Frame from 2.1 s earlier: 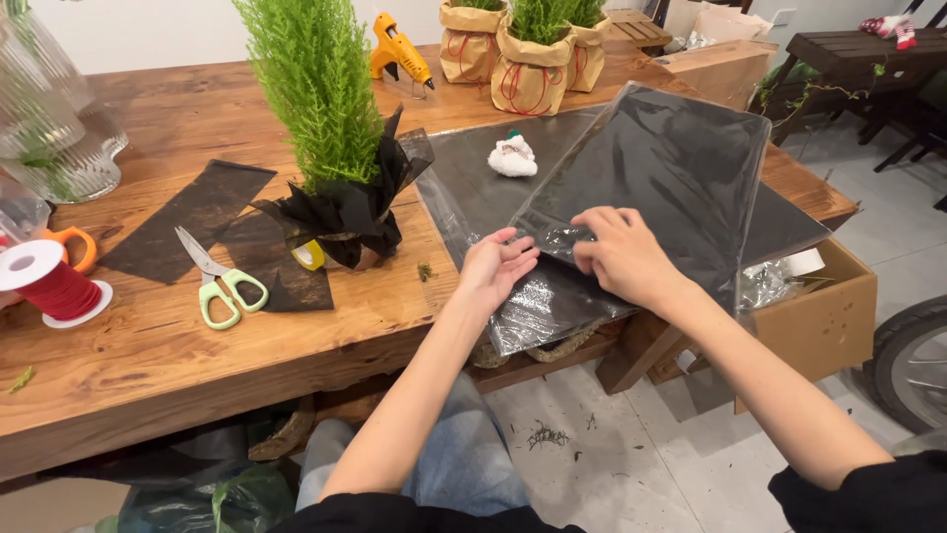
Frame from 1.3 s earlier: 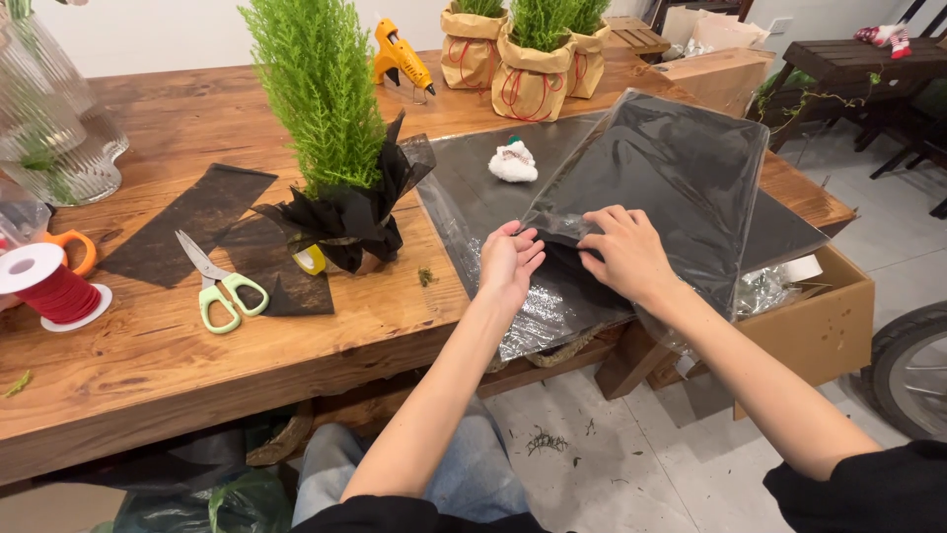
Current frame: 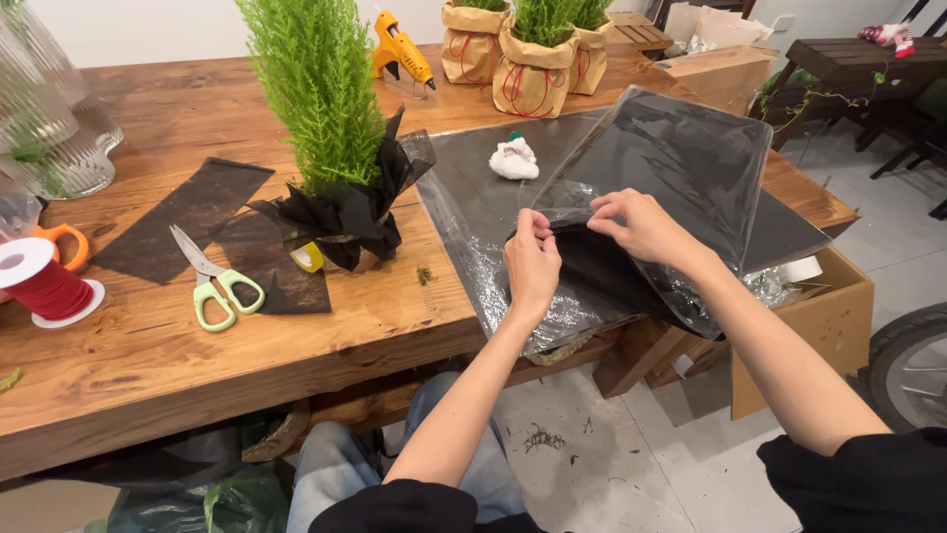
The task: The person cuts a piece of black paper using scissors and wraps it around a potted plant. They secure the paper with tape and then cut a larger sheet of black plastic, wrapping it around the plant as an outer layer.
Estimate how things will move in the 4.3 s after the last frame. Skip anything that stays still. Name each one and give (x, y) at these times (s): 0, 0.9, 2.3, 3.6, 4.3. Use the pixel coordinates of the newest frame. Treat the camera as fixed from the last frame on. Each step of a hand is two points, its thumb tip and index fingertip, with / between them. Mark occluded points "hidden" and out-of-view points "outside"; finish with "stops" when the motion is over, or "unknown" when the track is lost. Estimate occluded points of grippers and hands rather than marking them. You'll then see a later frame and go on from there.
left hand: (548, 241)/(544, 229) (549, 240)/(560, 236) (567, 240)/(563, 248) (568, 253)/(567, 254) (568, 265)/(565, 269)
right hand: (593, 224)/(595, 232) (578, 246)/(590, 235) (588, 239)/(595, 238) (578, 255)/(590, 240) (590, 265)/(610, 217)

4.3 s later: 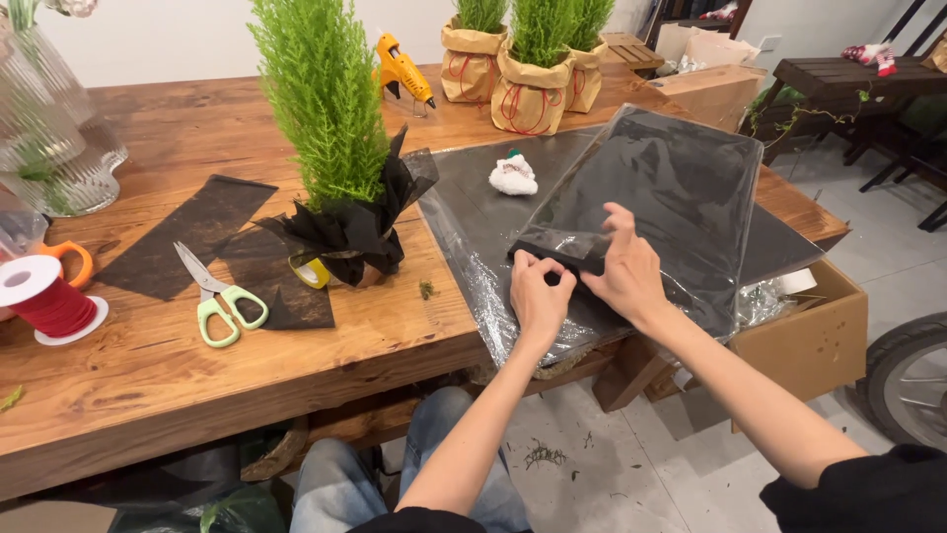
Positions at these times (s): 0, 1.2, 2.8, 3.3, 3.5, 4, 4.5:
light green scissors: (216, 293) (216, 293) (197, 277) (76, 228) outside (729, 318) (604, 301)
clear plastic pack of black sheets: (658, 207) (657, 207) (705, 213) stops
sheer black wrapping sheet: (570, 271) (431, 373) hidden (605, 233) (610, 260) (571, 266) (571, 266)
left hand: (565, 278)/(562, 282) (233, 401)/(227, 410) (275, 307)/(253, 295) (83, 182)/(95, 164) (70, 97)/(53, 36) (731, 389)/(733, 326) (512, 327)/(492, 302)
right hand: (587, 277)/(605, 230) (605, 249)/(593, 226) unknown

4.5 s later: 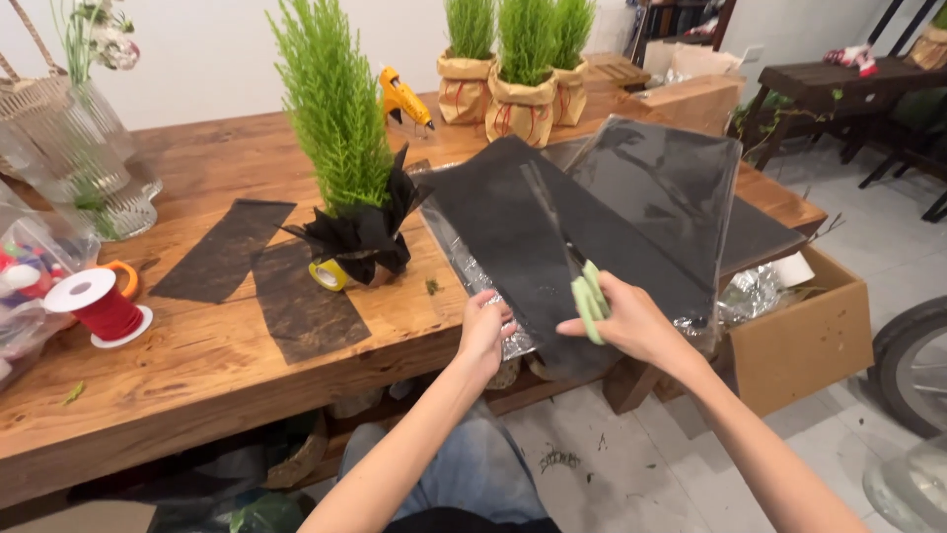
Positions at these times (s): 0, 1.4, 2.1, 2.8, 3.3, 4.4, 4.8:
light green scissors: (579, 269) (819, 229) (856, 262) (751, 429) (715, 373) (669, 341) (665, 333)
sheer black wrapping sheet: (547, 244) (602, 204) (586, 247) (582, 271) stops
left hand: (508, 313)/(490, 294) (471, 239)/(462, 233) (506, 296)/(508, 287) (649, 326)/(651, 338) (648, 314)/(653, 324) (645, 328)/(646, 330) (650, 329)/(652, 333)
right hand: (560, 339)/(584, 301) (818, 219)/(807, 207) (842, 277)/(819, 307) (785, 440)/(769, 510) (727, 369)/(722, 443) (675, 308)/(680, 397) (672, 315)/(685, 386)

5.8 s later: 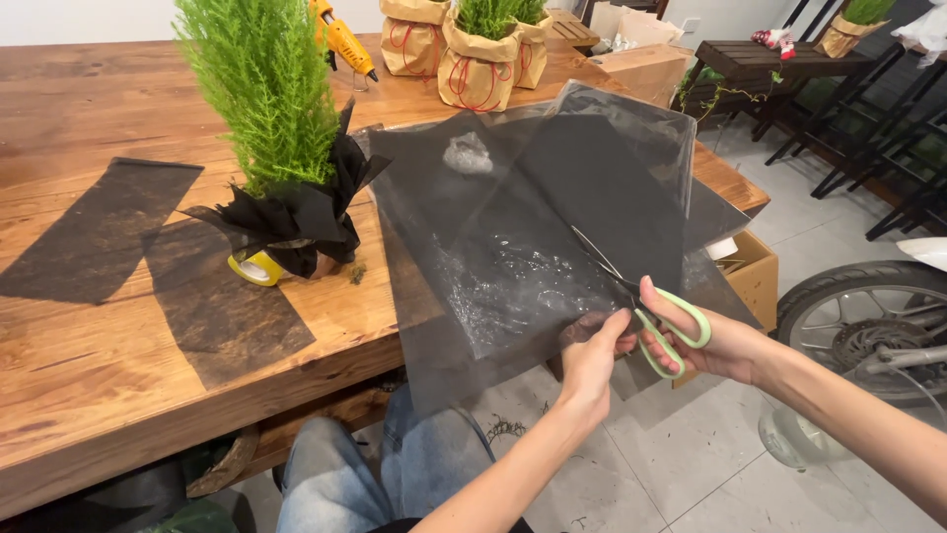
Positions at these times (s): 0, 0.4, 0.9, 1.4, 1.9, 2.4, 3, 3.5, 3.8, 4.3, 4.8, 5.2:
light green scissors: (639, 298) (630, 291) (650, 289) (604, 255) (595, 247) (579, 233) (573, 221) (562, 204) (558, 196) (549, 181) (544, 171) (538, 160)
sheer black wrapping sheet: (545, 249) (542, 243) (532, 241) (531, 243) (525, 240) (519, 240) (521, 235) (521, 237) (516, 237) (507, 236) (499, 236) (487, 240)
left hand: (629, 314)/(629, 326) (624, 308)/(626, 320) (612, 308)/(615, 318) (620, 312)/(624, 319) (616, 309)/(620, 321) (612, 310)/(616, 320) (613, 311)/(616, 321) (609, 319)/(609, 331) (603, 319)/(599, 331) (599, 325)/(602, 338) (594, 337)/(596, 347) (594, 341)/(598, 354)
right hand: (635, 278)/(647, 347) (626, 279)/(645, 332) (652, 253)/(671, 343) (603, 226)/(628, 299) (588, 224)/(619, 273) (574, 211)/(603, 266) (568, 199)/(590, 242) (559, 180)/(579, 228) (555, 171)/(576, 216) (549, 155)/(565, 206) (540, 146)/(559, 186) (536, 135)/(550, 180)

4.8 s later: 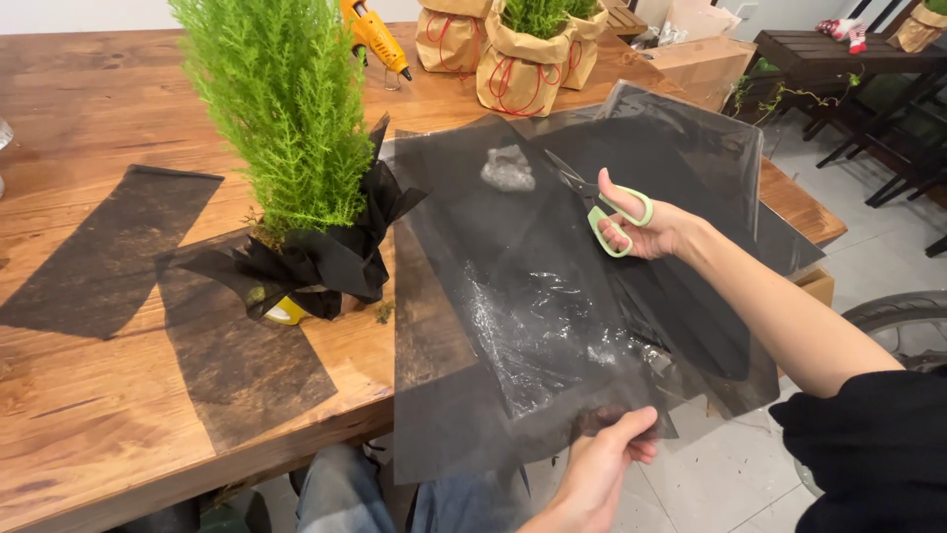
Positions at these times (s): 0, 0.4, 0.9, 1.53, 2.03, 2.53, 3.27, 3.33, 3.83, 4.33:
light green scissors: (596, 200) (589, 185) (582, 173) (577, 164) (572, 153) (596, 104) (619, 151) (656, 151) (821, 304) (774, 363)
sheer black wrapping sheet: (545, 284) (530, 286) (517, 285) (501, 287) (486, 290) (492, 298) (520, 324) (532, 313) (621, 253) (584, 280)
left hand: (652, 412)/(652, 423) (651, 415)/(654, 429) (653, 425)/(654, 442) (638, 428)/(637, 457) (612, 444)/(619, 445) (598, 484)/(591, 481) (637, 501)/(611, 453) (617, 491)/(611, 482) (477, 359)/(498, 368) (610, 335)/(607, 342)
right hand: (594, 171)/(612, 217) (589, 157)/(601, 208) (579, 145)/(597, 193) (567, 142)/(591, 180) (561, 130)/(580, 166) (557, 140)/(570, 140) (581, 190)/(591, 191) (615, 178)/(622, 177) (740, 298)/(758, 306) (769, 368)/(747, 412)

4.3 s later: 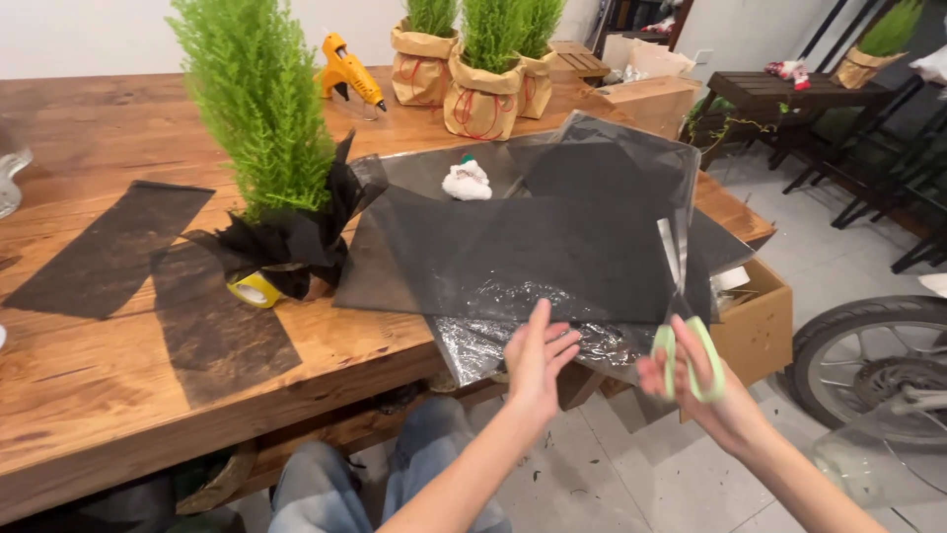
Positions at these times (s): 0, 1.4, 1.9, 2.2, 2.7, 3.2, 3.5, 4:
light green scissors: (681, 318) (604, 356) (594, 327) (587, 325) (584, 314) (576, 301) (576, 298) (572, 286)
sheer black wrapping sheet: (525, 259) (541, 265) (538, 267) (538, 265) (534, 264) (530, 268) (531, 273) (525, 281)
left hand: (545, 302)/(551, 316) (563, 297)/(567, 308) (567, 301)/(566, 309) (563, 300)/(564, 307) (566, 302)/(564, 311) (569, 302)/(566, 310) (569, 304)/(566, 314) (572, 316)/(571, 330)
right hand: (675, 321)/(664, 364) (598, 349)/(616, 403) (600, 297)/(588, 376) (584, 289)/(582, 364) (586, 280)/(580, 358) (572, 270)/(574, 339) (568, 272)/(578, 329) (560, 265)/(581, 313)

